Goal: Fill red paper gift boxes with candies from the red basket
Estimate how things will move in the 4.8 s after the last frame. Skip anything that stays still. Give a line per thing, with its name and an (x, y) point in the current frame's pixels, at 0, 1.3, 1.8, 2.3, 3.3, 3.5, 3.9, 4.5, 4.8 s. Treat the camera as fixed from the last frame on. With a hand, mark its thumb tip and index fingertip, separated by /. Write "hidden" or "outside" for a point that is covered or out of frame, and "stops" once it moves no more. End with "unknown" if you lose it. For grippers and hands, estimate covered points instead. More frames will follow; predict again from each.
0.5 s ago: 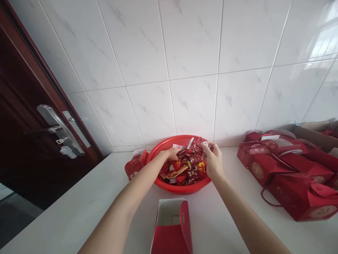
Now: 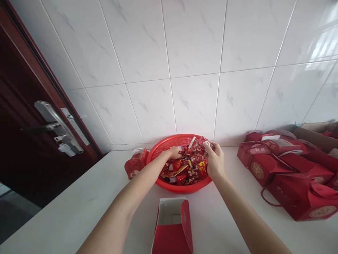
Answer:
left hand: (185, 152)/(184, 151) (183, 152)/(188, 151) (189, 154)/(187, 154) (188, 156)/(192, 154) (185, 150)/(189, 147) (186, 151)/(189, 148) (189, 162)/(192, 159) (189, 160)/(190, 158) (188, 153)/(189, 150)

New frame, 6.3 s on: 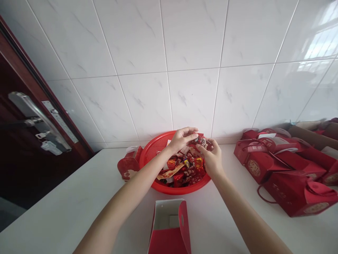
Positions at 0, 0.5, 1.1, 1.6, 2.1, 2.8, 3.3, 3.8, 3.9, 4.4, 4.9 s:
red paper gift box: (170, 228) (170, 228) (170, 228) (170, 228) (170, 228) (170, 228) (170, 228) (173, 236) (173, 232) (165, 232) (170, 229)
handful of wrapped candies: (202, 142) (202, 140) (201, 139) (202, 140) (201, 140) (203, 138) (198, 142) (194, 145) (191, 154) outside outside
red and white wrapped candy: hidden hidden hidden hidden hidden (179, 140) (160, 202) (168, 206) (175, 202) (172, 206) (168, 211)
left hand: (198, 135)/(198, 131) (188, 169)/(195, 160) (173, 159)/(177, 158) (181, 164)/(177, 163) (181, 157)/(179, 157) (177, 134)/(174, 139) (164, 197)/(164, 190) (172, 205)/(172, 209) (172, 202)/(173, 208) (170, 207)/(166, 219) (168, 201)/(166, 209)
right hand: (196, 142)/(204, 141) (200, 141)/(208, 140) (200, 141)/(207, 140) (199, 141)/(206, 140) (199, 141)/(206, 140) (201, 139)/(207, 139) (196, 144)/(203, 141) (194, 148)/(201, 142) (194, 161)/(197, 150) outside outside

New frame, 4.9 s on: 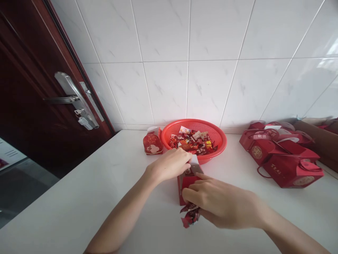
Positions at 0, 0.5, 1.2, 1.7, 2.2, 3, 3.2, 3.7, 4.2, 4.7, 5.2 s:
red paper gift box: (189, 182) (191, 188) (192, 189) (203, 192) (204, 192) (206, 193) (207, 195) (207, 196) (210, 195) (209, 196) (210, 198)
handful of wrapped candies: (190, 214) (210, 248) (211, 249) (213, 166) (212, 181) (207, 181) (206, 186) (206, 187) (213, 180) (214, 180) (212, 189)
red and white wrapped candy: (188, 170) (188, 181) (193, 185) hidden hidden hidden hidden hidden hidden hidden hidden
left hand: (187, 164)/(186, 169) (188, 170)/(182, 176) (182, 176)/(187, 182) (210, 200)/(208, 180) unknown
right hand: (203, 207)/(198, 215) (216, 250)/outside (220, 248)/outside (222, 168)/(220, 156) (217, 186)/(211, 172) (212, 182)/(203, 171) (211, 188)/(200, 177) (213, 186)/(201, 177) (213, 179)/(210, 178) (218, 177)/(209, 177) (219, 184)/(214, 189)

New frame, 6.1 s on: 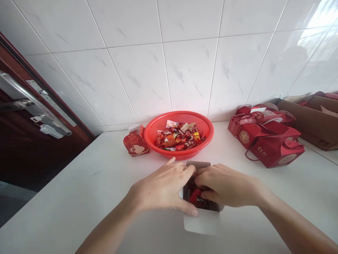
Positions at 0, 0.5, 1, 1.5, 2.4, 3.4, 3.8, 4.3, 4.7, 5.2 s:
red paper gift box: (202, 198) (200, 201) (201, 194) (200, 192) (199, 184) (203, 188) (203, 191) (204, 192) (200, 191) (208, 191)
handful of wrapped candies: (200, 197) (195, 198) (195, 193) (195, 187) (196, 185) hidden hidden hidden hidden hidden
left hand: (199, 215)/(188, 189) (199, 217)/(206, 169) (198, 209)/(197, 153) (198, 207)/(197, 151) (195, 197)/(198, 148) (197, 183)/(197, 177) (208, 184)/(203, 173) (217, 211)/(204, 173) (195, 197)/(200, 165) (208, 196)/(206, 173)
right hand: (204, 192)/(206, 198) (199, 196)/(195, 196) unknown

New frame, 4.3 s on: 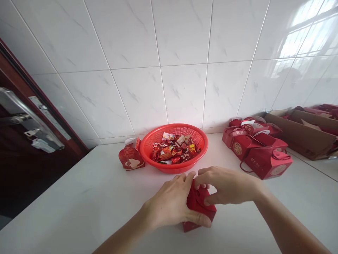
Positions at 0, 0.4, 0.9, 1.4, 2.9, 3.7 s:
red paper gift box: (200, 207) (196, 207) (205, 207) (208, 202) stops
left hand: (213, 229)/(201, 187) (191, 214)/(196, 179) (204, 212)/(202, 187) (211, 208)/(200, 175) (197, 184)/(200, 184) (193, 181)/(198, 182)
right hand: (209, 202)/(203, 199) (208, 199)/(201, 197) (208, 194)/(208, 196) (213, 186)/(216, 194) (210, 189)/(209, 188) (210, 189)/(208, 192)

